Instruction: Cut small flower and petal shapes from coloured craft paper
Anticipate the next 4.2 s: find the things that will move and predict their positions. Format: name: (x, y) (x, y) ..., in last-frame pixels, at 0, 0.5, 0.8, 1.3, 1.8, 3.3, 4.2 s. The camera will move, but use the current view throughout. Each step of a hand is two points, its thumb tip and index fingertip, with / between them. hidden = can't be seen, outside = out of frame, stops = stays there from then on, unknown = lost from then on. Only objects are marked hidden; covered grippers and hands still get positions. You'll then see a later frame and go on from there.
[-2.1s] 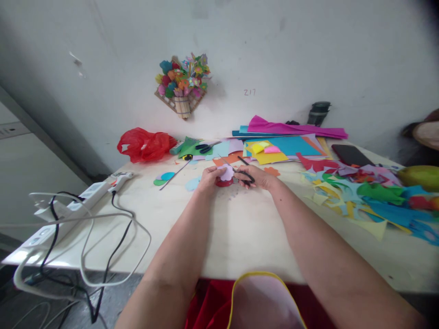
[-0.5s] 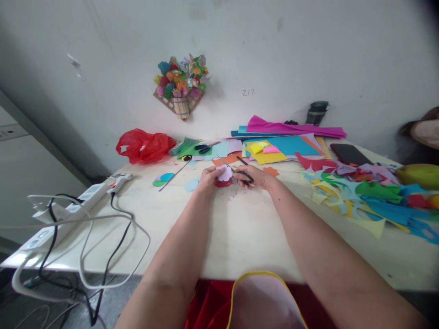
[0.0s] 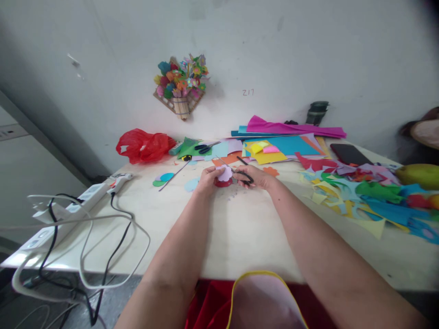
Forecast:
left hand: (228, 168)/(223, 171) (227, 168)/(221, 171) (227, 168)/(222, 171) (227, 168)/(222, 171) (226, 168)/(222, 171) (226, 164)/(221, 166) (238, 180)/(232, 171)
right hand: (228, 177)/(235, 178) (228, 177)/(236, 179) (227, 178)/(236, 179) (228, 177)/(235, 178) (226, 177)/(234, 178) (230, 178)/(238, 179) (233, 175)/(236, 166)

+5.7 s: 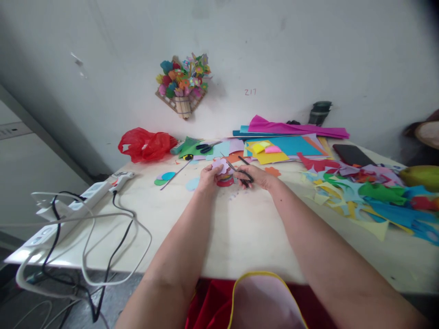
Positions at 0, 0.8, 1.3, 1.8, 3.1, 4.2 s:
black-handled scissors: (236, 170) (236, 171) (236, 170) (236, 170) (240, 164) (245, 159)
lilac paper flower: (221, 166) (220, 166) (220, 166) (220, 166) (224, 168) (230, 170)
right hand: (232, 177)/(239, 177) (230, 179)/(236, 178) (230, 179)/(236, 177) (230, 178)/(236, 178) (229, 173)/(236, 169) (233, 163)/(241, 160)

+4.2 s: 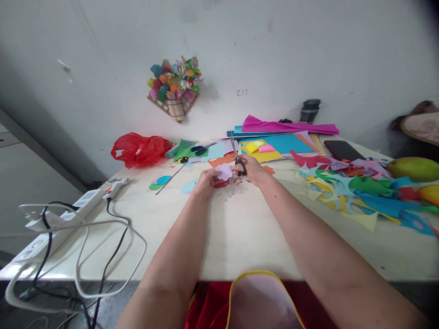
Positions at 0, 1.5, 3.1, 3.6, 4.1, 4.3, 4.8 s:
black-handled scissors: (238, 159) (235, 161) (235, 161) (239, 160) (237, 169) (235, 177) (238, 181)
lilac paper flower: (224, 171) (219, 168) (189, 185) stops
lilac paper circle: hidden hidden (223, 173) (222, 171) (223, 161) (228, 162) (233, 166)
left hand: (221, 172)/(221, 170) (214, 165)/(209, 170) (224, 174)/(217, 171) (222, 176)/(218, 173) (221, 163)/(219, 165) (226, 165)/(224, 168) (233, 168)/(230, 171)
right hand: (227, 164)/(234, 160) (227, 170)/(233, 167) (233, 172)/(234, 167) (234, 169)/(236, 163) (237, 176)/(239, 173) (236, 177)/(237, 172) (239, 174)/(240, 177)

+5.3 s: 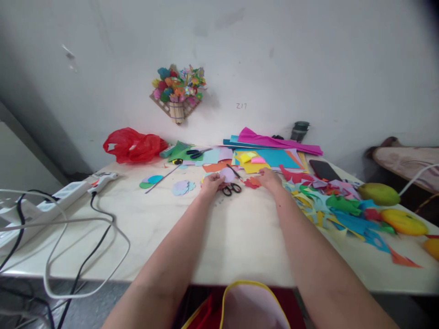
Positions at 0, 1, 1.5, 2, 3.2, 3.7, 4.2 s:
orange paper flower: (257, 180) (255, 180) (255, 179) hidden (232, 179) stops
right hand: (256, 176)/(258, 171) (252, 182)/(254, 177) (251, 181)/(254, 181) unknown

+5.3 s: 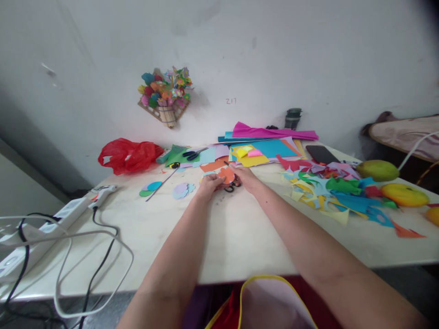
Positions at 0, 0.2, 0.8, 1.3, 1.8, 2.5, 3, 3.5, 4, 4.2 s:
left hand: (229, 177)/(223, 181) (228, 176)/(222, 181) (228, 178)/(223, 180) (227, 177)/(223, 180) (217, 167)/(221, 177) (222, 168)/(226, 178) (229, 178)/(225, 179) stops
right hand: (224, 165)/(228, 174) (229, 159)/(229, 172) (226, 175)/(230, 175) (224, 174)/(231, 176) (225, 174)/(231, 176) (224, 174)/(231, 176) (223, 175)/(230, 176) (226, 165)/(229, 172) (224, 170)/(229, 175) (222, 177)/(232, 178)

